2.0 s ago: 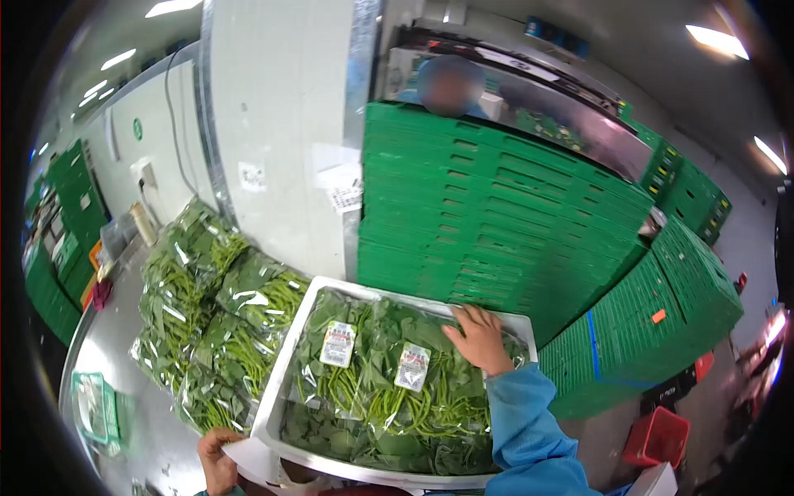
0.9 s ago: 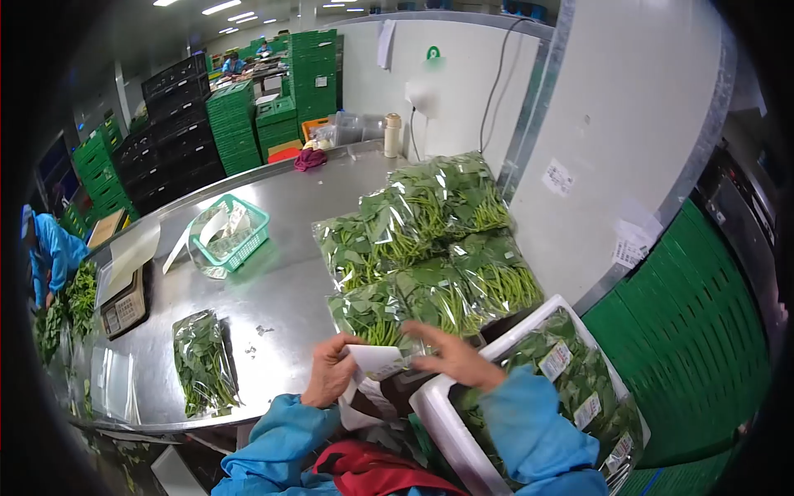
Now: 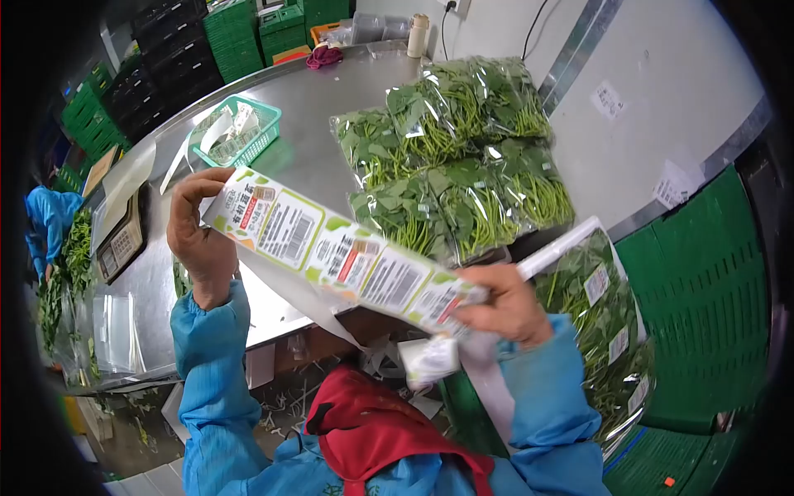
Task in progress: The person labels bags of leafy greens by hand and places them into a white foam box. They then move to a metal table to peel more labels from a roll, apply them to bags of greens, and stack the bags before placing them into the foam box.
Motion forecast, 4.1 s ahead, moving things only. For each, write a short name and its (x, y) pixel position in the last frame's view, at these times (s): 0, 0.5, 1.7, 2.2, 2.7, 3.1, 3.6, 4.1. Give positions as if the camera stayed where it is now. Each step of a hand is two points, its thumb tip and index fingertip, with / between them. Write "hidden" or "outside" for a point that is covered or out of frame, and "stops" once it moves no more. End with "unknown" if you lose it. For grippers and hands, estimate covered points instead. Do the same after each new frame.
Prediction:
strip of printed labels: (347, 258) (346, 317) (362, 291) (365, 270) (408, 272) (474, 275) (513, 330) (528, 329)
bag of leafy greens: (401, 217) (401, 217) (401, 217) (404, 225) (523, 172) (632, 359) (609, 312) (582, 313)
printed sticker label: (267, 219) (290, 258) (388, 220) (448, 213) (582, 201) (683, 372) (646, 314) (611, 315)
left hand: (236, 195)/(222, 188) (302, 238)/(291, 216) (351, 291)/(355, 282) (353, 246)/(359, 241) (376, 211)/(381, 213) (478, 261)/(469, 249) (513, 326)/(522, 322) (524, 321)/(538, 321)
right hand: (455, 315)/(441, 292) (413, 411)/(418, 408) (395, 225)/(398, 207) (401, 210)/(413, 210) (564, 206)/(575, 181) (652, 330)/(636, 309) (641, 330)/(658, 299) (575, 346)/(607, 333)

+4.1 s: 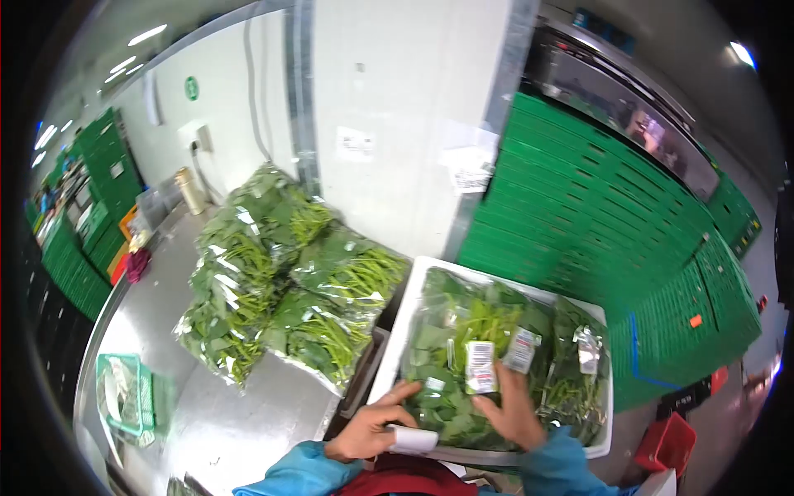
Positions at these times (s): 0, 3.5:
bag of leafy greens: (462, 370) (560, 366)
bag of leafy greens: (318, 337) (426, 365)
printed sticker label: (481, 367) (553, 355)
left hand: (406, 434)/(416, 428) (265, 370)/(254, 350)
right hand: (477, 400)/(500, 362) (460, 349)/(460, 319)

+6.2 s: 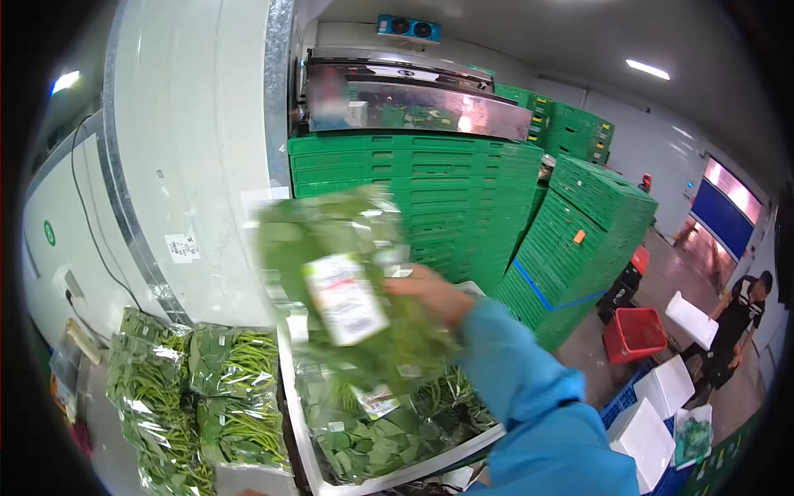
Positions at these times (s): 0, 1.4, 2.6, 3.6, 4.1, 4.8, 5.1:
strip of printed labels: hidden (456, 457) hidden outside outside (208, 490) (237, 495)
bag of leafy greens: (347, 291) (413, 374) (411, 338) stops
printed sticker label: hidden hidden hidden outside outside (195, 482) (138, 384)
left hand: outside (446, 458)/(460, 445) (440, 439)/(450, 429) outside outside/(167, 492) (193, 480)/(192, 481) outside
right hand: (421, 283)/(405, 270) (435, 344)/(436, 311) (381, 360)/(381, 335) outside outside/(190, 486) (190, 474)/(187, 468) (134, 377)/(133, 371)

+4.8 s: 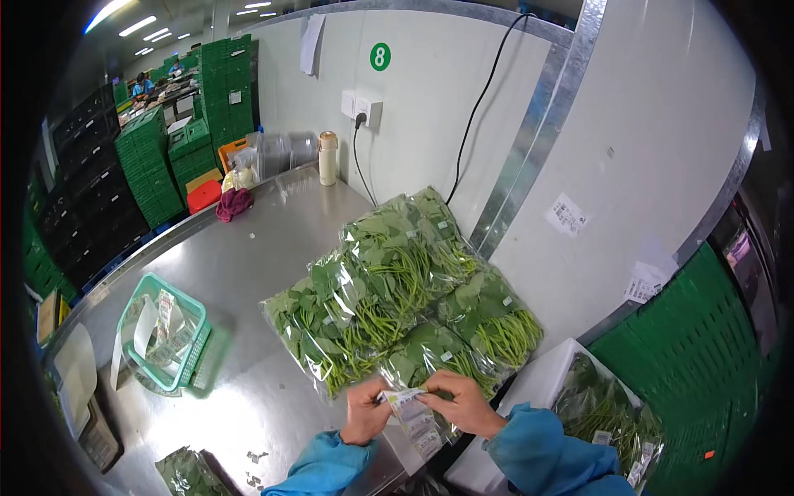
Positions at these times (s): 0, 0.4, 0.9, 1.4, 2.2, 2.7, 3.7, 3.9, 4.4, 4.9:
strip of printed labels: (416, 422) (405, 429) (368, 415) (448, 470) outside outside outside outside outside outside
bag of leafy greens: (391, 263) (391, 263) (402, 258) (419, 278) hidden (641, 475) (629, 475) (632, 474) (622, 472) (640, 449)
printed sticker label: (407, 404) (420, 265) (393, 258) (427, 283) hidden hidden hidden (688, 477) (681, 476) (674, 476)
left hand: (400, 396)/(396, 396) (381, 419)/(373, 420) (337, 406)/(344, 395) (366, 358)/(369, 347) outside outside outside outside outside outside/(555, 494)
right hand: (420, 400)/(420, 391) (427, 261)/(427, 255) (410, 247)/(420, 240) (445, 264)/(456, 262) unknown

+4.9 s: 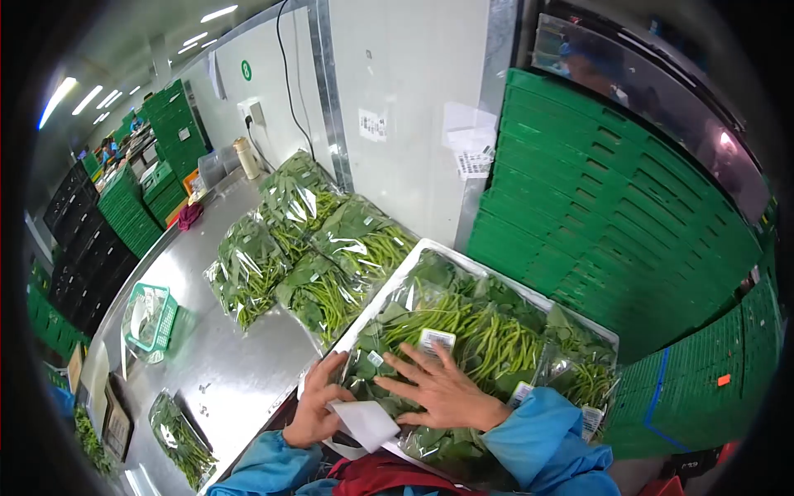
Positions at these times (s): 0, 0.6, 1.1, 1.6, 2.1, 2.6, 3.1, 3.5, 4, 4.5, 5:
strip of printed labels: (366, 424) (364, 415) (365, 412) (380, 397) (381, 390) (381, 388) (369, 405) (301, 420) (263, 376) (229, 338) (223, 335)
printed sticker label: hidden hidden hidden hidden hidden hidden hidden hidden (273, 369) (242, 333) (237, 334)
left hand: (354, 408)/(353, 399) (355, 394)/(360, 385) (352, 396)/(357, 384) (376, 383)/(380, 375) (376, 378)/(376, 375) (374, 378)/(378, 376) (368, 388)/(372, 380) (289, 399)/(289, 391) (232, 356)/(215, 338) (220, 322)/(218, 317) (218, 325)/(213, 320)
right hand: (401, 418)/(380, 379) (415, 458)/(394, 422) (425, 442)/(403, 428) (447, 348)/(445, 309) (501, 324)/(500, 288) (561, 386)/(587, 361) (575, 383)/(590, 361) (493, 394)/(488, 365) (268, 377)/(265, 371) (222, 319)/(223, 311) (214, 320)/(217, 318)

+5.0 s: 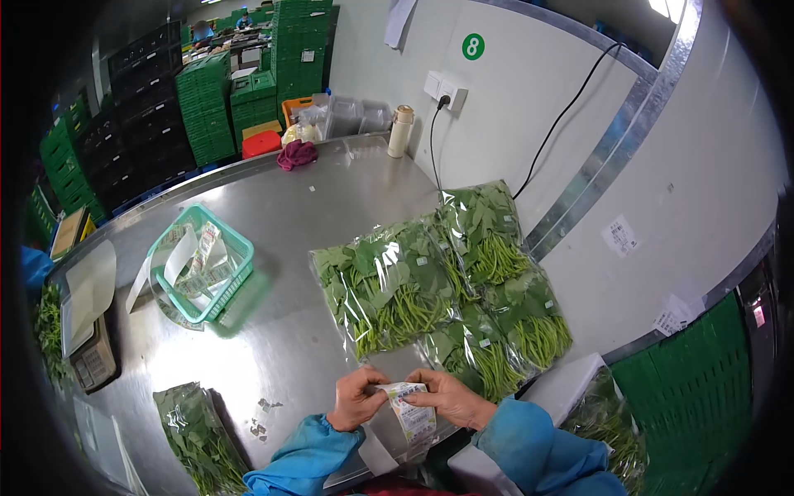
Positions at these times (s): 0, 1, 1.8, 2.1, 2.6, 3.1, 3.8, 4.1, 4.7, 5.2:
strip of printed labels: (412, 415) (398, 390) (389, 383) (385, 397) (349, 405) (354, 397) (361, 384) (343, 399) (381, 377) (415, 361)
bag of leafy greens: (385, 288) (385, 288) (383, 281) (373, 301) (288, 362) stops
printed sticker label: (409, 403) (390, 360) (392, 283) (360, 323) (323, 352) (288, 377) stops
printed sticker label: hidden hidden hidden hidden (342, 394) (343, 378) (358, 295) (353, 293) stops
printed sticker label: hidden hidden hidden hidden hidden hidden hidden (344, 401) (372, 355) (416, 291)
left hand: (390, 390)/(385, 381) (369, 362)/(365, 351) (371, 327)/(367, 323) (358, 359)/(352, 352) (307, 358)/(306, 350) (338, 355)/(331, 345) (332, 380)/(328, 375) (314, 368)/(315, 354) (351, 334)/(349, 328) (378, 346)/(373, 344)
right hand: (409, 396)/(402, 387) (394, 340)/(392, 334) (415, 273)/(426, 267) (394, 301)/(397, 289) (339, 359)/(329, 353) (344, 364)/(337, 346) (364, 286)/(363, 282) (361, 295)/(370, 270) (370, 341)/(368, 322) (429, 285)/(428, 280)

